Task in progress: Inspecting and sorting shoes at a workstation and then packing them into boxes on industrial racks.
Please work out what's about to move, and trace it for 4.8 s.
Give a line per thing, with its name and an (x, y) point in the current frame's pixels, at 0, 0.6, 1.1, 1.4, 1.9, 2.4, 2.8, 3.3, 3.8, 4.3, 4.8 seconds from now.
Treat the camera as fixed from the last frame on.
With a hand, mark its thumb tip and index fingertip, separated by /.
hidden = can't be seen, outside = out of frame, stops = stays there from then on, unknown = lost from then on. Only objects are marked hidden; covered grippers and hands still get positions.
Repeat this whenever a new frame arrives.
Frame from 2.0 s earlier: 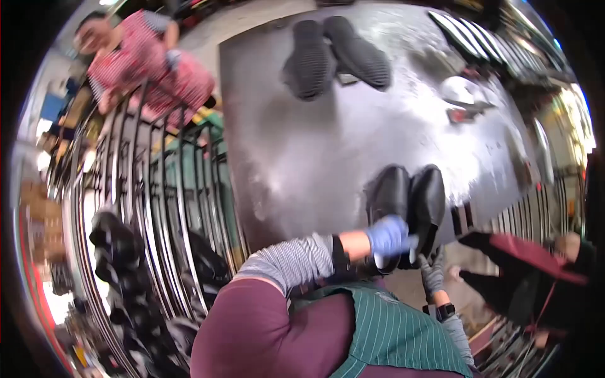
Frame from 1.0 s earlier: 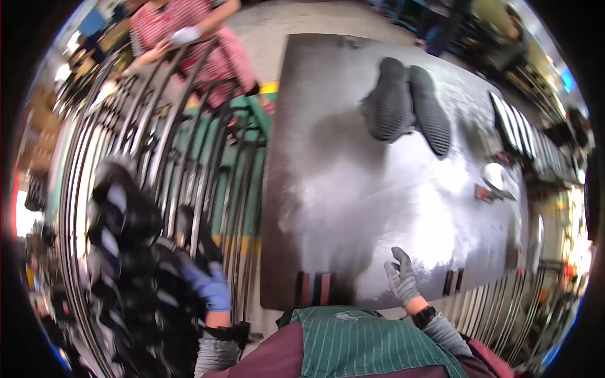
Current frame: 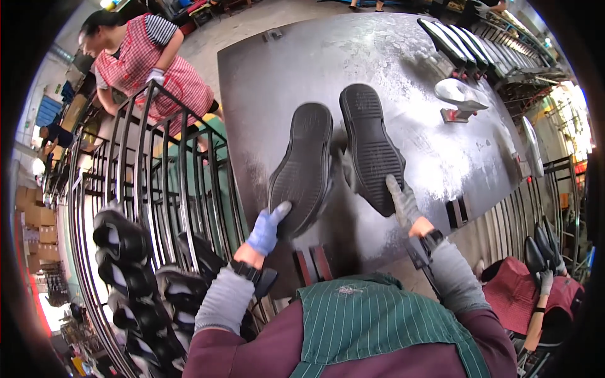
black leather shoe: (301, 170) (311, 280) (317, 292) (339, 335) (424, 233) (416, 184) stops
black leather shoe: (372, 147) (374, 201) (374, 201) (374, 201) (374, 201) (375, 214) (384, 233) (329, 225) (320, 290) (316, 315) (385, 359)
silver metal shoe last: hidden hidden hidden (324, 302) (315, 284) (306, 183) (394, 98) (404, 76) stops
left hand: (285, 205)/(294, 203) (323, 332)/(322, 316) (290, 236)/(305, 231) (364, 339)/(363, 312) (327, 318)/(310, 304) (294, 213)/(289, 196) (374, 114)/(368, 103) (292, 171)/(294, 168) (318, 230)/(315, 226) (308, 235)/(318, 236) (359, 352)/(345, 338)
right hand: (390, 179)/(388, 176) (359, 291)/(355, 266) (290, 257)/(286, 242) (357, 314)/(348, 301) (420, 270)/(430, 272) (392, 238)/(394, 217) (405, 264)/(413, 250) (371, 234)/(373, 213) (335, 275)/(331, 252) (305, 260)/(300, 247) (381, 342)/(384, 344)

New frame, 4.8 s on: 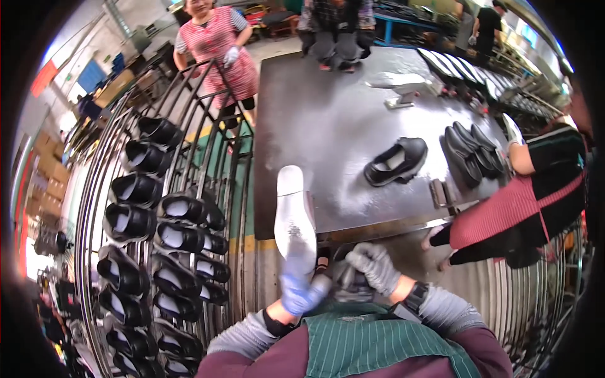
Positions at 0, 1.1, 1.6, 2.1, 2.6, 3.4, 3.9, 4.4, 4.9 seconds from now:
black leather shoe: (396, 162) (401, 172) (391, 179) (221, 153) (195, 154) stops
black leather shoe: (353, 276) (369, 169) (361, 178) (202, 176) (188, 177) stops
black leather shoe: (323, 47) (323, 47) (323, 47) (323, 47) (323, 47) (308, 86) (295, 179) (310, 212) (311, 243)
black leather shoe: (348, 47) (348, 47) (348, 47) (348, 47) (348, 47) (347, 86) (350, 130) stops
silver metal shoe last: (294, 217) (391, 111) (419, 95) stops
left hand: (325, 272)/(313, 249) (376, 103)/(379, 108) (378, 199)/(371, 191) (218, 162)/(214, 167) (249, 127)/(236, 117) (311, 105)/(312, 105) (299, 200)/(299, 206) (288, 176)/(283, 178) (314, 174)/(319, 173)
right hand: (349, 257)/(353, 267) (367, 205)/(373, 204) (388, 217)/(394, 205) (368, 164)/(366, 152) (362, 134)/(366, 142) (355, 131)/(361, 111) (368, 147)/(360, 158) (298, 161)/(296, 155) (310, 184)/(310, 179)

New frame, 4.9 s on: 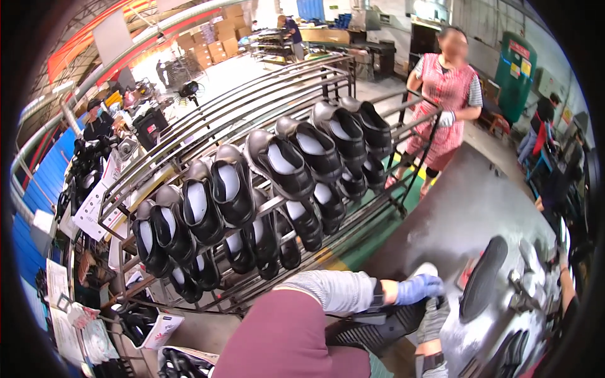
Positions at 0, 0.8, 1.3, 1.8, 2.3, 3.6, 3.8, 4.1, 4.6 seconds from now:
black leather shoe: (383, 323) (474, 328) (472, 334) stops
black leather shoe: (483, 278) (483, 278) (465, 303) (447, 317) (440, 274) (398, 308) (397, 329) outside (474, 300)
silver metal shoe last: (425, 274) (404, 296) (464, 250) (520, 308) stops
silver metal shoe last: hidden hidden hidden hidden hidden hidden (445, 287) (445, 287) (410, 296)
left hand: (443, 291)/(445, 292) (388, 312)/(386, 300) (445, 243)/(448, 239) (500, 275)/(501, 282) (452, 224)/(447, 225) (442, 262)/(439, 272) (434, 306)/(436, 300) outside/(403, 364) (382, 310)/(379, 288)
right hand: (432, 293)/(434, 287) (465, 326)/(478, 325) (457, 324)/(464, 319) (441, 346)/(441, 354) (450, 296)/(443, 298) (432, 268)/(434, 262) (421, 300)/(419, 294) (394, 352)/(386, 347) (455, 303)/(462, 303)

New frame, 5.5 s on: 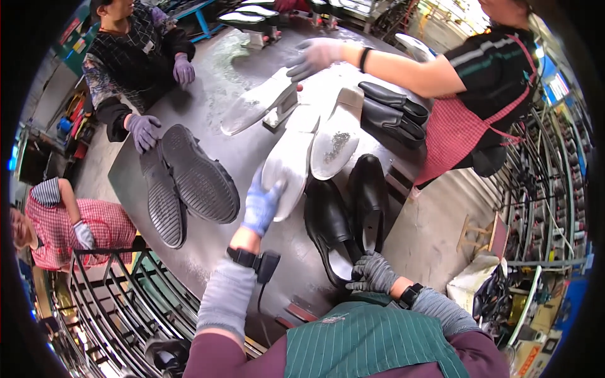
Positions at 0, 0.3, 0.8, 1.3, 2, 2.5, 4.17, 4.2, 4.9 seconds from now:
black leather shoe: (369, 206) (369, 207) (348, 231) (233, 339) hidden hidden (197, 333) stops
black leather shoe: (331, 229) (332, 230) (310, 252) (257, 355) hidden hidden (212, 349) stops
black leather shoe: (163, 194) (163, 194) (163, 194) (163, 194) (163, 194) (129, 229) (324, 366) (325, 368) (397, 313)
black leather shoe: (200, 174) (200, 174) (200, 174) (200, 174) (200, 174) (199, 173) (284, 241) stops
silver metal shoe last: (291, 161) (307, 127) stops
left hand: (282, 182)/(267, 166) (303, 192)/(308, 195) (343, 262)/(329, 253) (244, 351)/(243, 345) (207, 330)/(205, 337) (173, 229)/(176, 223) (259, 329)/(269, 317) (260, 334)/(271, 321) (355, 372)/(324, 377)
right hand: (350, 288)/(357, 277) (374, 245)/(384, 226) (383, 266)/(369, 244) (349, 275)/(327, 263) (365, 254)/(357, 238) (232, 177)/(237, 182) (270, 337)/(257, 328) (271, 339)/(258, 330) (411, 326)/(415, 316)

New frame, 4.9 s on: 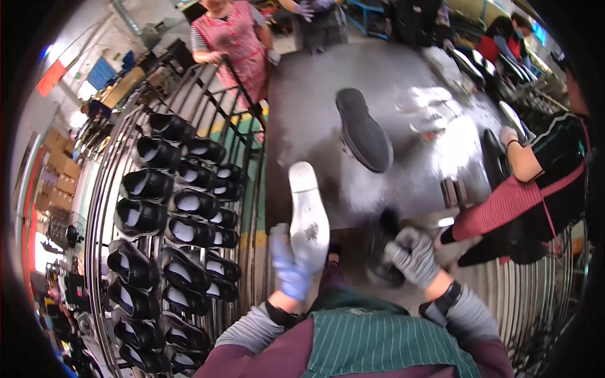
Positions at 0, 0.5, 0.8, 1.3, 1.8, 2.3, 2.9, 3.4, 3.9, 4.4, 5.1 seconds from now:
black leather shoe: (385, 248) (409, 160) (409, 160) (409, 160) (409, 160) (409, 160) (409, 160) (409, 160) (408, 163) (381, 175) (257, 143)
black leather shoe: (364, 130) (361, 133) (364, 161) (357, 170) (300, 189) (301, 214) (343, 275) (369, 156) (371, 165) (350, 175) (241, 151)
silver metal shoe last: (307, 215) (304, 171) (325, 122) (376, 92) stops
silver metal shoe last: hidden hidden hidden hidden hidden hidden (303, 214) (297, 203) (333, 100) (337, 93) (337, 93)
left hand: (311, 248)/(286, 230) (302, 194)/(293, 185) (311, 136)/(312, 132) (324, 135)/(329, 136) (307, 133)/(303, 138) (297, 150)/(310, 157) (353, 291)/(342, 242) (296, 234)/(293, 232) (320, 109)/(311, 102) (361, 192)/(359, 184) (251, 151)/(251, 153)
right hand: (389, 249)/(398, 248) (368, 137)/(376, 133) (375, 181)/(383, 173) (397, 173)/(400, 178) (304, 223)/(304, 220) (296, 161)/(295, 158) (339, 250)/(331, 248) (371, 188)/(373, 188) (397, 193)/(407, 176) (406, 211)/(405, 186) (400, 198)/(406, 187)

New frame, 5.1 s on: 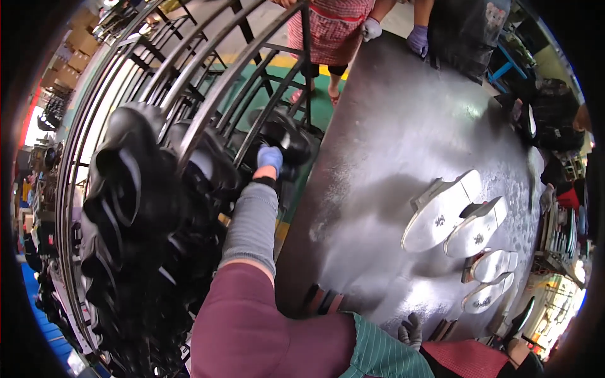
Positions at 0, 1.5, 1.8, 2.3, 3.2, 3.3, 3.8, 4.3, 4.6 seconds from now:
black leather shoe: (291, 140) (296, 172) (296, 172) hidden hidden hidden hidden hidden hidden
black leather shoe: (267, 142) (279, 200) (279, 200) hidden hidden hidden hidden hidden hidden
silver metal shoe last: (441, 211) (368, 248) (363, 254) (322, 296) (324, 324) (326, 325) (323, 323) (314, 346) (340, 305)
left hand: (279, 150)/(278, 151) (342, 264)/(335, 220) (357, 276)/(364, 262) (305, 314)/(314, 308) (310, 345)/(290, 317) (319, 343)/(301, 317) (288, 346)/(286, 338) (308, 350)/(309, 329) (349, 304)/(362, 284)
right hand: (402, 327)/(415, 315) (372, 363)/(386, 356) (365, 368)/(380, 361) outside/(356, 376) (299, 334)/(299, 327) (292, 322)/(292, 317) (310, 335)/(311, 326) (363, 358)/(357, 347) (364, 347)/(369, 338)

